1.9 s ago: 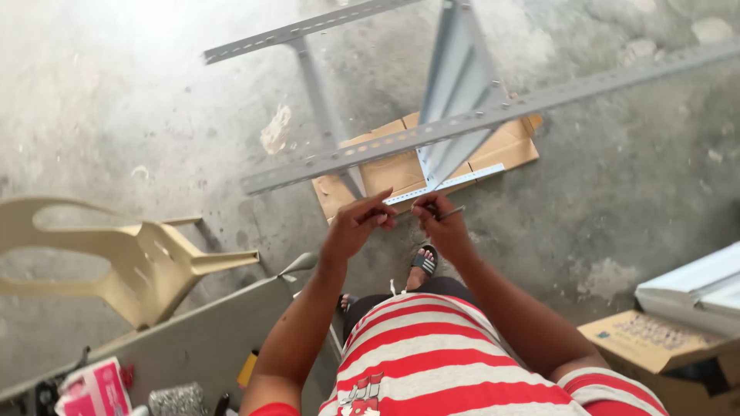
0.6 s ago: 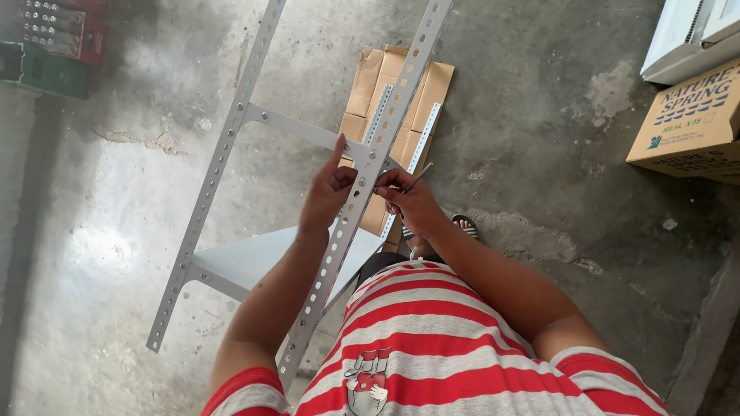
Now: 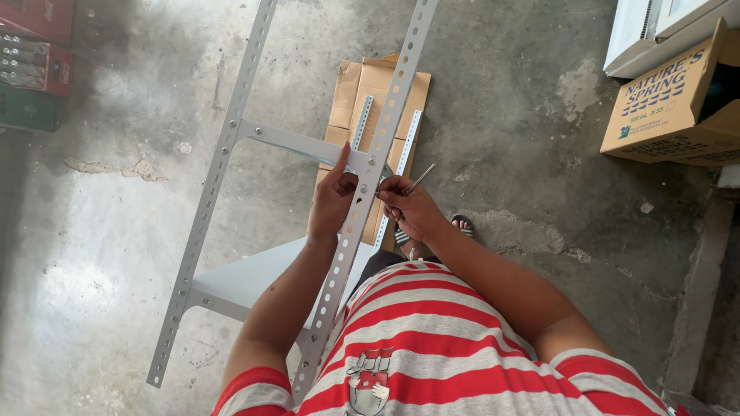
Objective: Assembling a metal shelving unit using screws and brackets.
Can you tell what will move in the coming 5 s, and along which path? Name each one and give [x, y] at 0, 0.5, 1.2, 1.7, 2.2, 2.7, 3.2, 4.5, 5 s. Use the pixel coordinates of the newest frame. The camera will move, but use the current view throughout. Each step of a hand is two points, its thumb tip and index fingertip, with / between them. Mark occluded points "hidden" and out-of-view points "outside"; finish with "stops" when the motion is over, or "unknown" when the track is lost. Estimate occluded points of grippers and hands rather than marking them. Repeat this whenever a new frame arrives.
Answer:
metal T-handle screwdriver: [417, 180] [419, 190] [388, 211] [381, 216] [383, 222] [392, 210] [396, 212] [378, 216] [385, 206]
right hand: [383, 191]/[382, 189] [381, 192]/[381, 191] [375, 202]/[379, 197] [378, 203]/[382, 191] [376, 205]/[379, 196] [375, 204]/[380, 197] [374, 207]/[379, 201] [373, 200]/[376, 194] [376, 197]/[378, 198]

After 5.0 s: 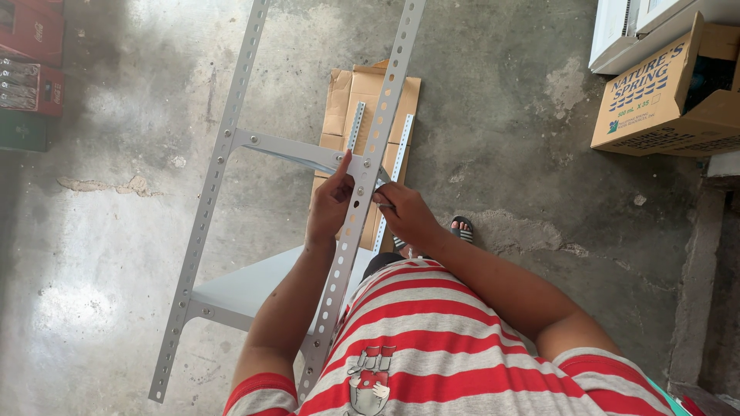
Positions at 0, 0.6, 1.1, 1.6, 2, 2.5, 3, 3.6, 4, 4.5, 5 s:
metal T-handle screwdriver: [385, 206] [406, 188] [389, 194] [388, 201] [388, 202] [391, 198] [392, 197] [395, 188] [390, 199] stops
right hand: [375, 197]/[378, 198] [401, 183]/[392, 197] [375, 197]/[378, 188] [374, 191]/[375, 190] [373, 197]/[375, 193] [376, 195]/[379, 191] [381, 198]/[384, 193] [380, 196]/[386, 179] [381, 207]/[380, 186] [387, 199]/[382, 199] [394, 213]/[392, 186]

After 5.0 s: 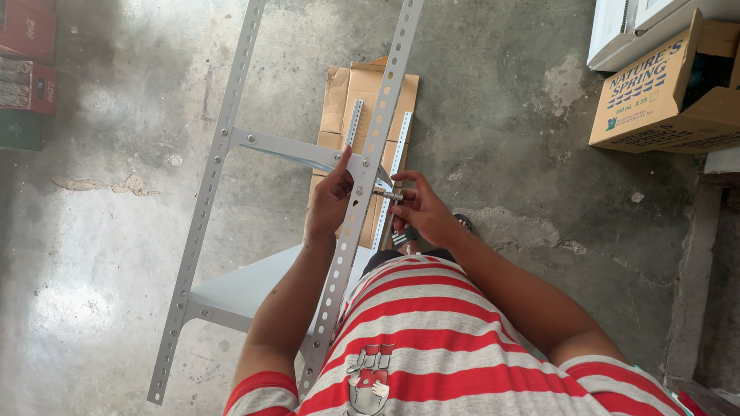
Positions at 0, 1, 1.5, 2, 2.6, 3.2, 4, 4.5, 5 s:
metal T-handle screwdriver: [391, 194] [385, 192] [379, 191] [387, 203] [390, 184] [378, 200] [383, 211] [385, 202] [392, 188]
left hand: [365, 191]/[348, 148] [355, 189]/[333, 147] [353, 187]/[333, 145] [349, 189]/[331, 143] [348, 188]/[331, 143] [351, 190]/[333, 146] [349, 192]/[333, 148] stops
right hand: [394, 208]/[393, 181] [386, 191]/[390, 174] [385, 195]/[385, 197] [392, 203]/[378, 181] [384, 194]/[398, 160] [381, 201]/[374, 202] [386, 210]/[377, 193] [383, 207]/[373, 197] [385, 199]/[401, 159]

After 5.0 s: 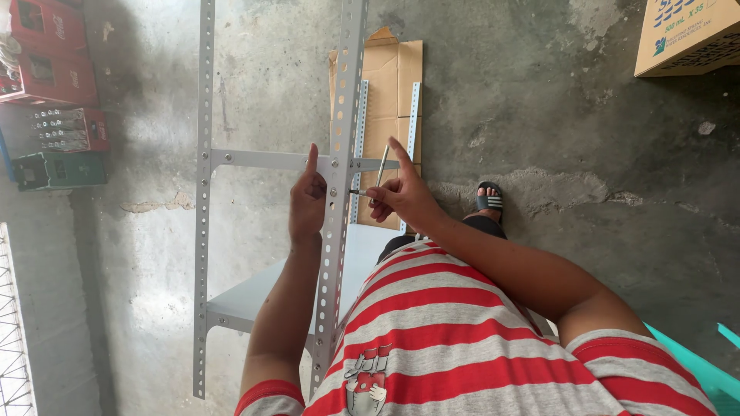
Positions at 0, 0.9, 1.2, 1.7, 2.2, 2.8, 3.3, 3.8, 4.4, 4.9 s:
metal T-handle screwdriver: [379, 178] [379, 197] [380, 190] [383, 174] [385, 172] [378, 174] [383, 173] [403, 136] [427, 83] [434, 99]
left hand: [337, 192]/[314, 149] [345, 183]/[316, 136] [347, 181]/[318, 135] [351, 180]/[321, 136] [349, 178]/[319, 135] [349, 177]/[322, 133] [353, 177]/[327, 137] [344, 163]/[326, 128] [416, 88]/[375, 66] [429, 98]/[385, 95]
right hand: [372, 190]/[387, 148] [386, 193]/[371, 182] [380, 194]/[369, 178] [379, 172]/[380, 200] [372, 181]/[370, 191] [370, 173]/[367, 190] [377, 169]/[372, 191] [399, 146]/[399, 164] [435, 24]/[431, 32] unknown

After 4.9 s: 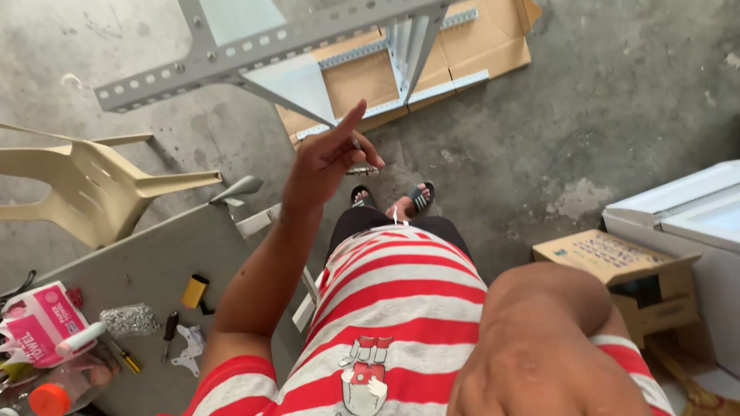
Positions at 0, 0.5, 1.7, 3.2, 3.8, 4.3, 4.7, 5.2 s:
gray metal shelving unit: [347, 40] [347, 40] [347, 40] [91, 179] [19, 193] [2, 182] outside [141, 116]
metal T-handle screwdriver: [362, 168] [357, 186] [540, 112] [293, 123] [103, 185] [52, 205] [45, 195] [398, 159]
left hand: [366, 156]/[360, 101] [366, 170]/[367, 124] [351, 163]/[344, 132] [189, 162]/[167, 140] [175, 171]/[159, 162] [184, 177]/[167, 169] [191, 167]/[178, 160] [182, 145]/[158, 138]

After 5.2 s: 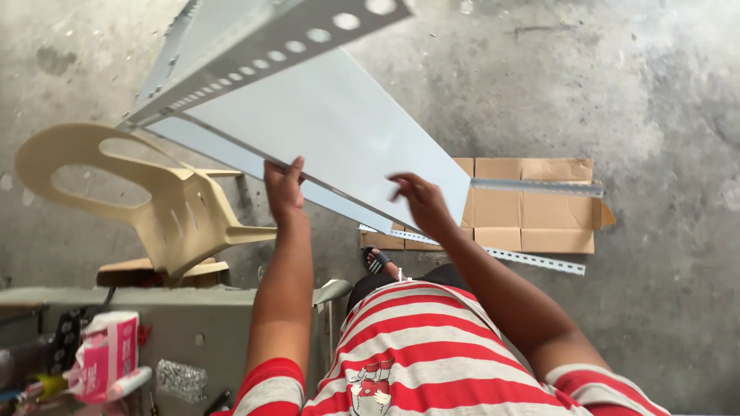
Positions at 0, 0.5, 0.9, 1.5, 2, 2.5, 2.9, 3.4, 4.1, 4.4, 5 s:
gray metal shelving unit: [312, 127] [327, 93] [344, 92] [347, 104] [368, 116] [426, 154] [479, 178] [530, 177] [468, 186] [550, 123] [485, 161]
metal T-handle screwdriver: [466, 237] [548, 271] [560, 264] [616, 267] [683, 270] outside outside outside [471, 344] [338, 326] [244, 276]
left hand: [302, 158]/[282, 146] [296, 128]/[271, 113] [294, 122]/[265, 97] [300, 124]/[261, 103] [304, 142]/[275, 125] [329, 174]/[314, 164] [360, 200]/[354, 199] [414, 211]/[388, 205] [416, 215]/[409, 200] [425, 216]/[419, 202] [409, 221]/[400, 204]
right hand: [404, 182]/[392, 178] [538, 259]/[536, 260] [558, 250]/[557, 255] [582, 241]/[583, 238] [687, 247]/[694, 247] outside outside outside [468, 212]/[521, 167] [335, 221]/[306, 157] [247, 229]/[207, 171]

